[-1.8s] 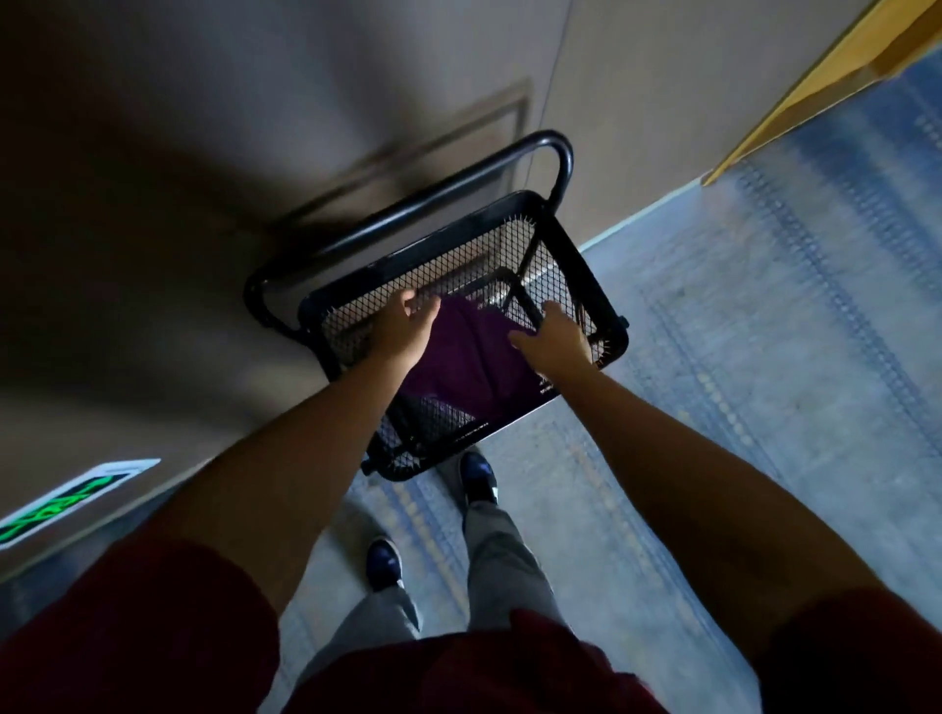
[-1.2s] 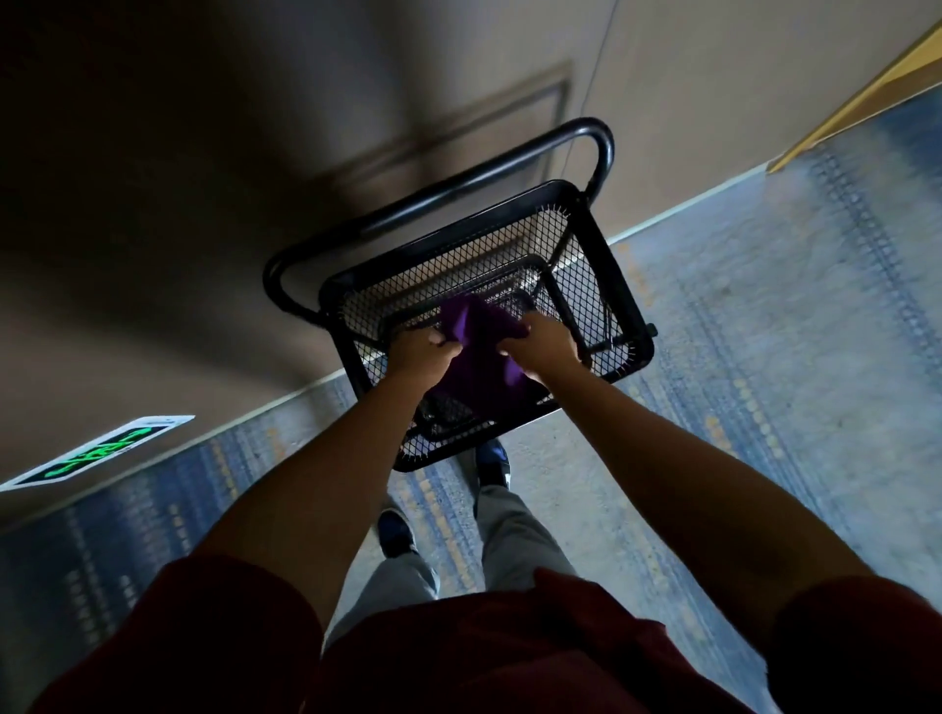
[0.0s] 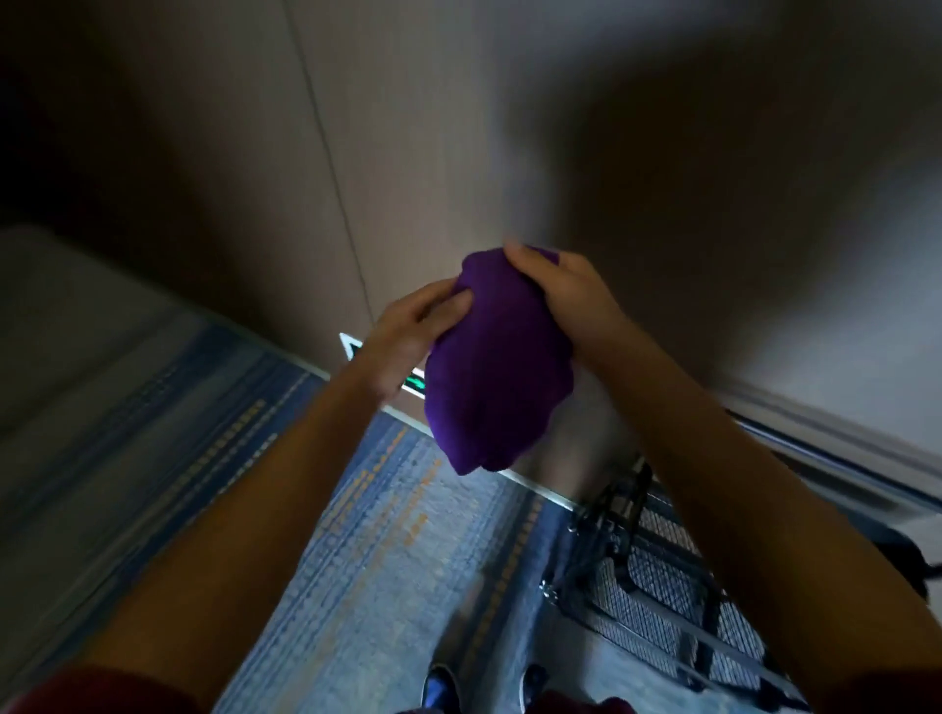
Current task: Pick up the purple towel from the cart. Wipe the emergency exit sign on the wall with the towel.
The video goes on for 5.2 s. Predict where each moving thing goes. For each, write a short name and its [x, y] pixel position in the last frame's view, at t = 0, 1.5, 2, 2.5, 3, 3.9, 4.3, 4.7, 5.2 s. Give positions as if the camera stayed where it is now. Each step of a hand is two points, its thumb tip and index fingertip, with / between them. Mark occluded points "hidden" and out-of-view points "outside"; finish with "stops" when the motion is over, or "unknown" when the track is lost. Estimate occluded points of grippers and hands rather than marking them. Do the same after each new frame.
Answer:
purple towel: [497, 361] [149, 268] [89, 221] [79, 234] [184, 226] [302, 325] [342, 400] [370, 400] [389, 399]
left hand: [473, 297]/[486, 287] [106, 221]/[88, 207] [42, 189]/[34, 198] [46, 180]/[54, 201] [161, 200]/[185, 214] [305, 289]/[315, 292] [352, 333]/[365, 333] [374, 344]/[388, 337] [380, 340]/[397, 339]
right hand: [505, 251]/[495, 272] [107, 227]/[115, 221] [47, 182]/[43, 164] [53, 197]/[86, 195] [181, 195]/[190, 191] [311, 330]/[321, 328] [348, 397]/[344, 400] [375, 396]/[375, 401] [395, 391]/[396, 395]

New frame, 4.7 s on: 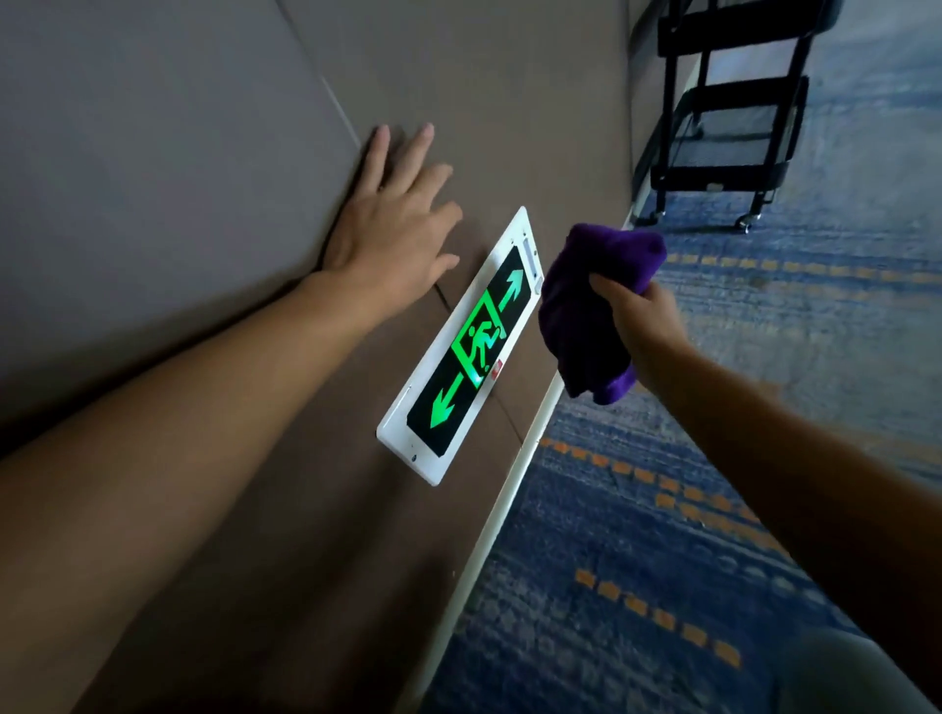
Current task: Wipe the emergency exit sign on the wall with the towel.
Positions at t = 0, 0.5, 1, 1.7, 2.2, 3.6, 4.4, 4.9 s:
purple towel: [592, 309] [582, 268] [550, 242] [519, 252] [515, 235] [485, 255] [516, 218] [492, 264]
left hand: [454, 259]/[442, 213] [444, 240]/[451, 188] [459, 222]/[468, 168] [467, 200]/[464, 164] [462, 199]/[460, 164] [465, 206]/[461, 174] [467, 210]/[464, 194] [468, 215]/[464, 198]
right hand: [589, 279]/[597, 286] [570, 242]/[579, 239] [583, 201]/[554, 226] [506, 257]/[494, 264] [499, 250]/[510, 232] [488, 251]/[509, 221] [519, 215]/[522, 196] [484, 269]/[497, 240]

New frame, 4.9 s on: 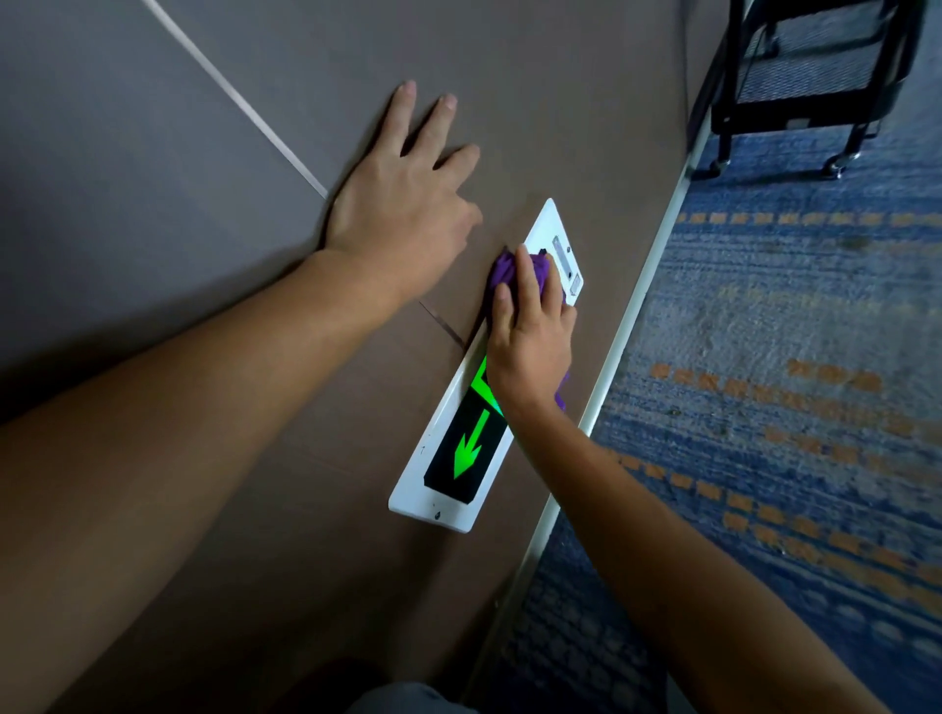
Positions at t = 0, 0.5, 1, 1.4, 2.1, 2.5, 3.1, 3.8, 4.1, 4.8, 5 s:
purple towel: [515, 280] [550, 208] [522, 259] [501, 285] [515, 273] [501, 307] [518, 303] [510, 384] [486, 399] [398, 540] [430, 493]
left hand: [478, 235]/[474, 207] [481, 231]/[475, 207] [479, 235]/[475, 208] [477, 258]/[487, 193] [487, 264]/[502, 164] [489, 264]/[504, 164] [490, 264]/[505, 169] [464, 293]/[478, 201] [453, 303]/[470, 213] [427, 362]/[445, 272] [420, 383]/[434, 290]
right hand: [505, 288]/[521, 249] [548, 205]/[564, 179] [519, 256]/[538, 226] [498, 286]/[534, 242] [517, 272]/[525, 252] [501, 295]/[509, 281] [525, 257]/[524, 244] [508, 317]/[514, 300] [484, 347]/[489, 347] [390, 528]/[403, 501] [429, 475]/[440, 452]

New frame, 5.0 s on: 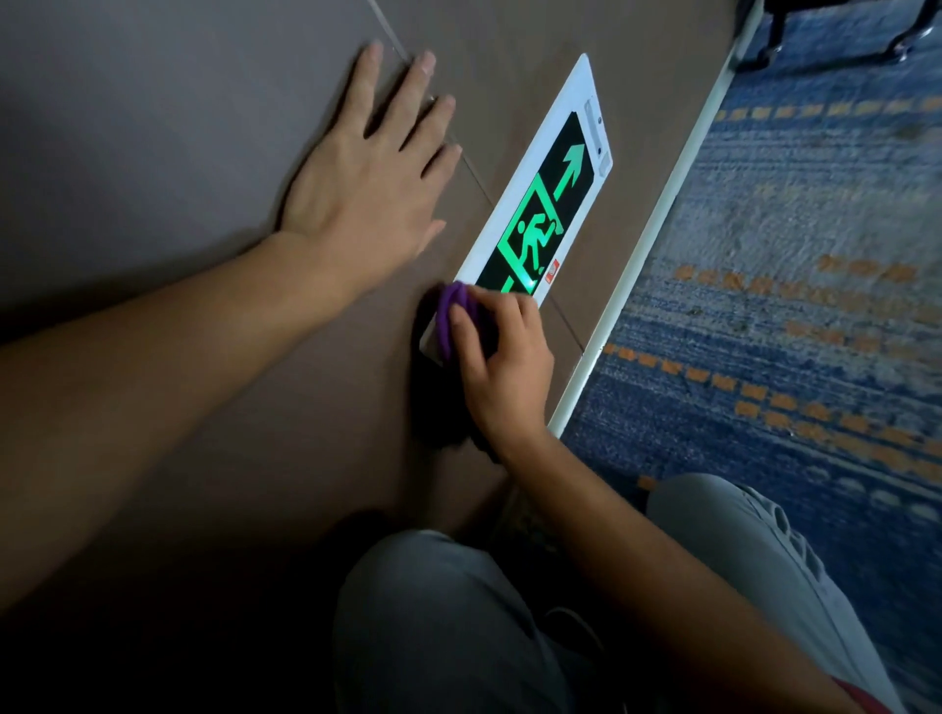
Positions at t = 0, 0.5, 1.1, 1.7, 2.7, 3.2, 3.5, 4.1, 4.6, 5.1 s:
purple towel: [459, 331] [436, 367] [444, 361] [473, 381] [500, 379] [496, 393] [515, 345] [533, 311] [559, 266] [537, 319]
left hand: [453, 215]/[467, 116] [443, 239]/[456, 152] [443, 240]/[456, 161] [447, 242]/[456, 173] [469, 252]/[489, 188] [495, 249]/[496, 174] [494, 239]/[493, 171] [509, 223]/[504, 158] stops
right hand: [459, 312]/[469, 295] [430, 358]/[446, 348] [439, 357]/[443, 324] [455, 377]/[469, 348] [499, 357]/[509, 341] [488, 388]/[503, 357] [518, 328]/[538, 296] [521, 318]/[535, 290] [556, 263]/[564, 244] [528, 312]/[532, 296]

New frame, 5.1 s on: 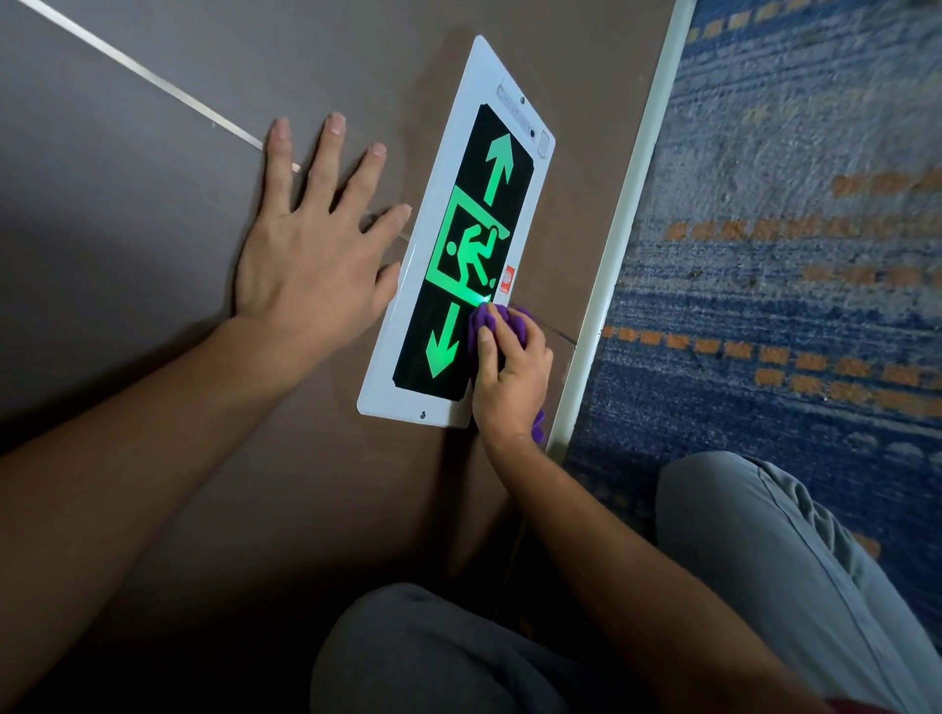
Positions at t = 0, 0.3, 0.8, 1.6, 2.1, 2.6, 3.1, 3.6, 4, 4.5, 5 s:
purple towel: [497, 336] [517, 264] [546, 154] [499, 75] [505, 89] [471, 206] [440, 366] [459, 290] [522, 96] [439, 331] [482, 372]
left hand: [416, 262]/[405, 191] [424, 248]/[415, 181] [418, 199]/[416, 134] [416, 200]/[421, 131] [411, 204]/[414, 134] [414, 202]/[417, 135] [414, 200]/[418, 136] [395, 199]/[410, 145] [401, 201]/[420, 149] [401, 205]/[412, 163] [392, 215]/[401, 185]
right hand: [485, 331]/[489, 311] [507, 256]/[513, 243] [554, 127]/[554, 123] [491, 49]/[496, 52] [497, 60]/[498, 70] [461, 184]/[465, 176] [413, 363]/[419, 335] [438, 276]/[447, 255] [519, 77]/[521, 75] [420, 325]/[430, 295] [454, 338]/[457, 324]

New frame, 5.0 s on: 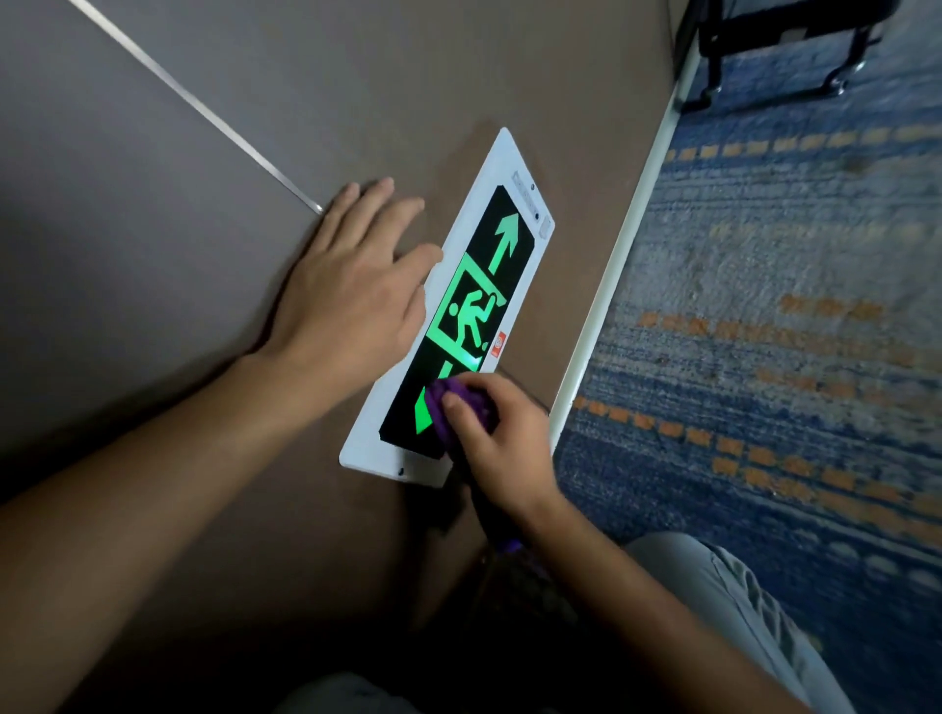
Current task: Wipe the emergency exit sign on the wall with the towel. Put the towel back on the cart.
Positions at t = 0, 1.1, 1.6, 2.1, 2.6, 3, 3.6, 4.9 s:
purple towel: [471, 434] hidden hidden hidden hidden hidden hidden outside

